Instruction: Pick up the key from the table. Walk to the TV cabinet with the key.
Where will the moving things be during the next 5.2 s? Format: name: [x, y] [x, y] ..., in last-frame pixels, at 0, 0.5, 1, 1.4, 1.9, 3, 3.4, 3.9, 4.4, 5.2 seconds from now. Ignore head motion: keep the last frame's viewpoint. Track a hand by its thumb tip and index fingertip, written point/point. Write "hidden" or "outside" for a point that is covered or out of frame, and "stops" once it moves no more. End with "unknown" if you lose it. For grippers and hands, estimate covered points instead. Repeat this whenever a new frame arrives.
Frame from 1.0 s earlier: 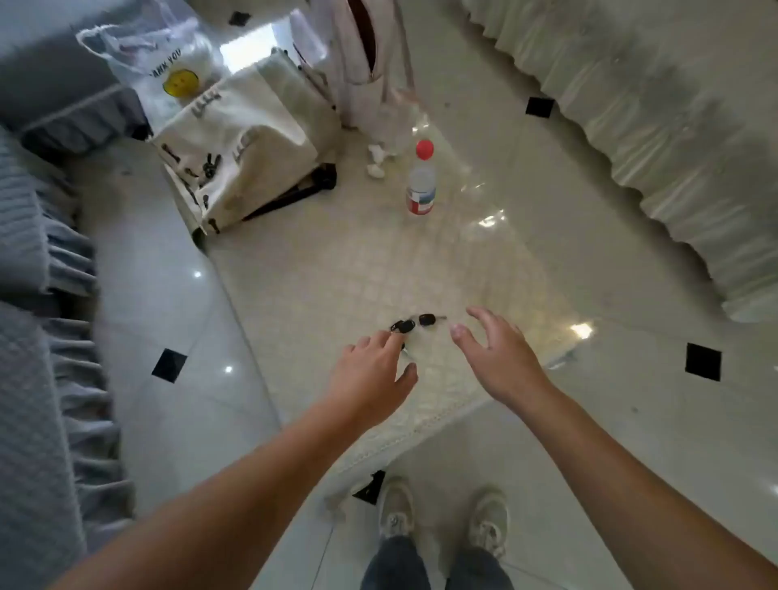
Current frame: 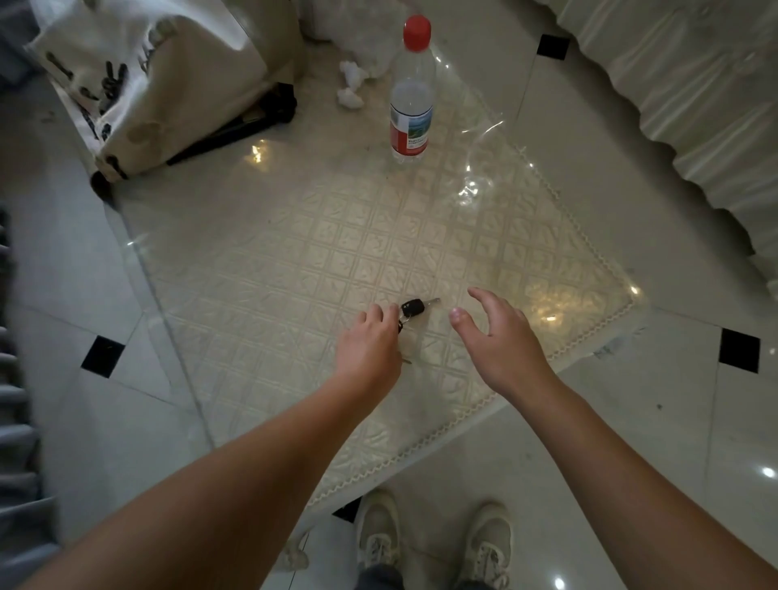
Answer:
bunch of black-headed keys: [406, 315] [402, 357] [425, 323] hidden hidden hidden hidden hidden hidden hidden
left hand: [392, 344]/[393, 307] [385, 367]/[387, 357] [428, 322]/[417, 312] unknown
right hand: [455, 304]/[470, 282] [463, 327]/[476, 303] [493, 309]/[509, 271] unknown

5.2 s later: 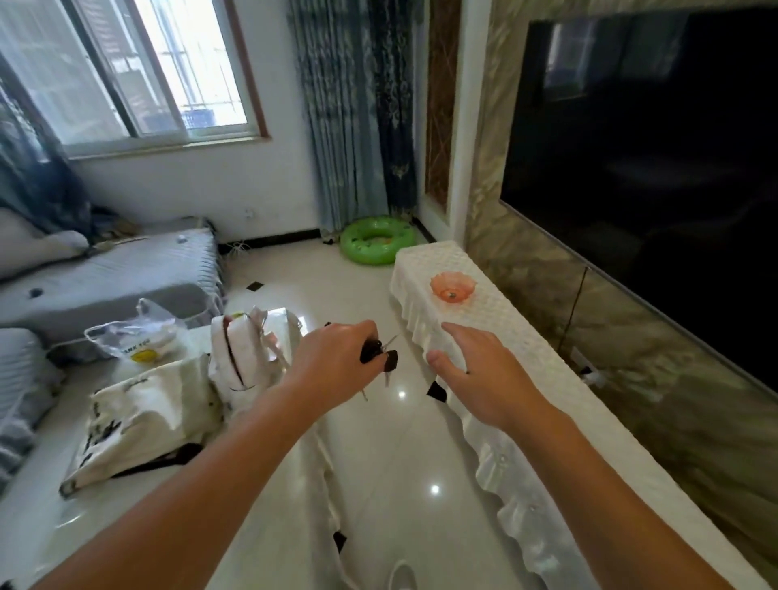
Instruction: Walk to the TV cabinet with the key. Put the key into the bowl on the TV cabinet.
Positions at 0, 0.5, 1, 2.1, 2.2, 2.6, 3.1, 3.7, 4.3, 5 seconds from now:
bunch of black-headed keys: [378, 355] [364, 266] [391, 223] [414, 164] [417, 160] [430, 152] [438, 174] [435, 212] [436, 266] [444, 281]
left hand: [387, 350]/[372, 346] [371, 265]/[363, 265] [393, 223]/[389, 220] [415, 163]/[413, 162] [418, 160]/[417, 158] [431, 151]/[430, 150] [440, 174]/[438, 172] [437, 212]/[436, 211] [438, 267]/[439, 266] [444, 280]/[442, 281]
right hand: [427, 349]/[440, 319] [396, 251]/[408, 239] [415, 208]/[422, 205] [425, 153]/[435, 153] [426, 149]/[438, 150] [442, 137]/[455, 139] [451, 165]/[463, 168] [450, 205]/[460, 212] [448, 259]/[457, 267] [449, 274]/[457, 280]

